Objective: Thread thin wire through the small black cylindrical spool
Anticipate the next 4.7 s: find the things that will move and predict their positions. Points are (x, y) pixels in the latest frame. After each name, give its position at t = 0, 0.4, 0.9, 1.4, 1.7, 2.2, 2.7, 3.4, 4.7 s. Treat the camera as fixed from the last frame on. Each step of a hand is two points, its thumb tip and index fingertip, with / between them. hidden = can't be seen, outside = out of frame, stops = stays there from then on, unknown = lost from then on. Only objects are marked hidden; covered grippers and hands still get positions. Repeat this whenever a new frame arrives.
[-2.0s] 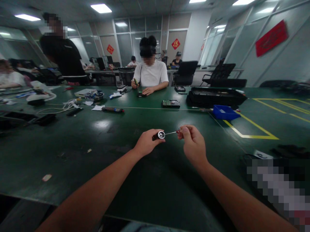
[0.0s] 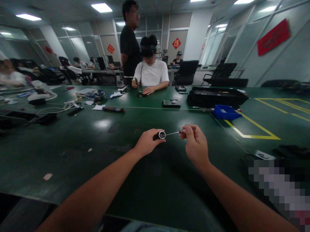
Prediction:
thin red-handled screwdriver: (180, 131) (178, 133) (176, 134) (177, 136) (178, 132) (166, 146) (170, 147) (176, 148) (174, 139)
small round metal insert: (162, 135) (163, 136) (164, 139) (160, 146) (160, 146) (160, 146) hidden hidden hidden
left hand: (165, 141)/(165, 131) (165, 142)/(166, 133) (163, 143)/(166, 135) (161, 142)/(164, 135) (161, 135)/(159, 128) (161, 135)/(160, 129) (160, 135)/(160, 129) (161, 136)/(160, 129) (167, 144)/(170, 137)
right hand: (187, 126)/(182, 129) (183, 129)/(180, 130) (180, 130)/(178, 132) (177, 130)/(176, 132) (178, 132)/(175, 132) (162, 147)/(162, 147) (157, 151)/(156, 148) (159, 151)/(153, 153) (169, 139)/(165, 138)

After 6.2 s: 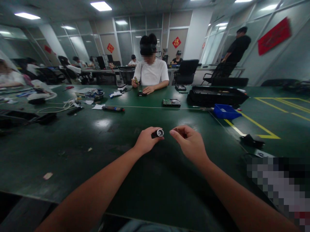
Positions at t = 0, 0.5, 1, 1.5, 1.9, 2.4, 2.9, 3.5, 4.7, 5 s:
right hand: (171, 131)/(172, 132) (178, 127)/(180, 128) (178, 127)/(180, 127) (171, 133)/(182, 140) (173, 135)/(170, 136) (180, 128)/(177, 127) (186, 124)/(182, 126) (176, 133)/(174, 130) (185, 127)/(181, 128) (179, 128)/(178, 130)

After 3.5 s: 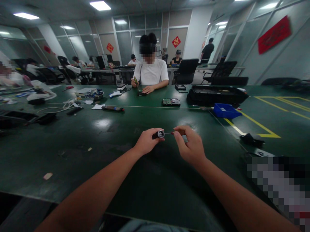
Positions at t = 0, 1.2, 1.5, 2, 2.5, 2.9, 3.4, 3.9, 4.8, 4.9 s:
thin red-handled screwdriver: (175, 133) (178, 131) (176, 133) (175, 134) (176, 131) (175, 134) (179, 135) (168, 142) (173, 139) (174, 138)
small round metal insert: (161, 134) (162, 134) (162, 136) (162, 139) (161, 138) (162, 141) (162, 141) (162, 141) (164, 138) (164, 135)
right hand: (176, 132)/(174, 130) (185, 127)/(180, 128) (179, 128)/(178, 129) (175, 130)/(174, 131) (179, 128)/(177, 129) (175, 130)/(174, 131) (177, 128)/(179, 130) (163, 143)/(162, 139) (168, 140)/(162, 137) (168, 138)/(163, 134)

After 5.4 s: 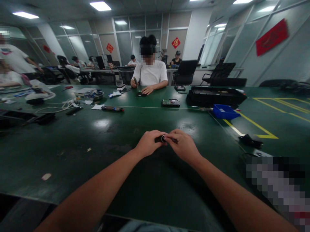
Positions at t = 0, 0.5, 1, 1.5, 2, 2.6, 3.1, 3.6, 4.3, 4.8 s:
small black cylinder with silver rim: (161, 139) (161, 139) (157, 133) stops
thin red-handled screwdriver: (174, 140) (176, 137) (179, 135) (173, 133) (174, 133) (174, 134) (174, 132) (171, 136) (176, 130) (179, 130)
small round metal insert: (164, 138) (164, 139) (159, 133) stops
left hand: (166, 144)/(169, 136) (166, 145)/(169, 136) (162, 138)/(162, 129) stops
right hand: (167, 138)/(163, 139) (168, 136)/(169, 133) (179, 128)/(175, 131) (174, 132)/(171, 131) (175, 132)/(172, 131) (173, 134)/(170, 132) (177, 128)/(175, 130) (170, 138)/(167, 138) (182, 126)/(178, 127) (185, 125)/(182, 126)

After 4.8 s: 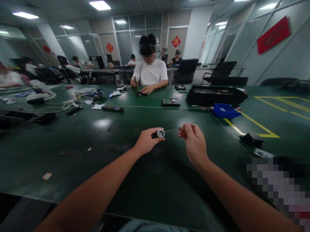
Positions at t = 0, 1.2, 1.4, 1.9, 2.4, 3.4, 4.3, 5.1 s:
thin red-handled screwdriver: (179, 129) (173, 134) (175, 130) (175, 131) (174, 133) (179, 130) (174, 134) (175, 133)
right hand: (186, 124)/(183, 126) (175, 132)/(171, 129) (182, 126)/(178, 127) (181, 127)/(178, 127) (175, 129)/(176, 132) (187, 123)/(182, 126) (173, 132)/(173, 132) (177, 130)/(176, 131)

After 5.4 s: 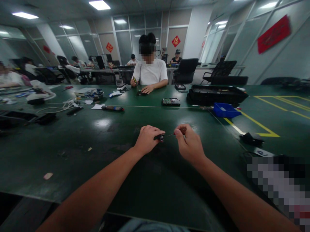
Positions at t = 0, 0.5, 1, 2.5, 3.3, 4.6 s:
small black cylinder with silver rim: (159, 137) (159, 137) (160, 137) (158, 134) (153, 128) (159, 133)
thin red-handled screwdriver: (175, 133) (174, 133) (175, 133) (178, 134) (178, 143) (175, 132)
small round metal insert: (162, 138) (162, 137) (163, 138) (164, 138) hidden (167, 130)
left hand: (162, 140)/(165, 132) (163, 139)/(165, 132) (163, 140)/(166, 133) (162, 138)/(163, 129) (157, 129)/(157, 123) (163, 137)/(163, 129)
right hand: (176, 129)/(175, 131) (176, 130)/(175, 131) (177, 130)/(176, 131) (177, 128)/(178, 130) (163, 146)/(154, 139) (170, 133)/(167, 129)

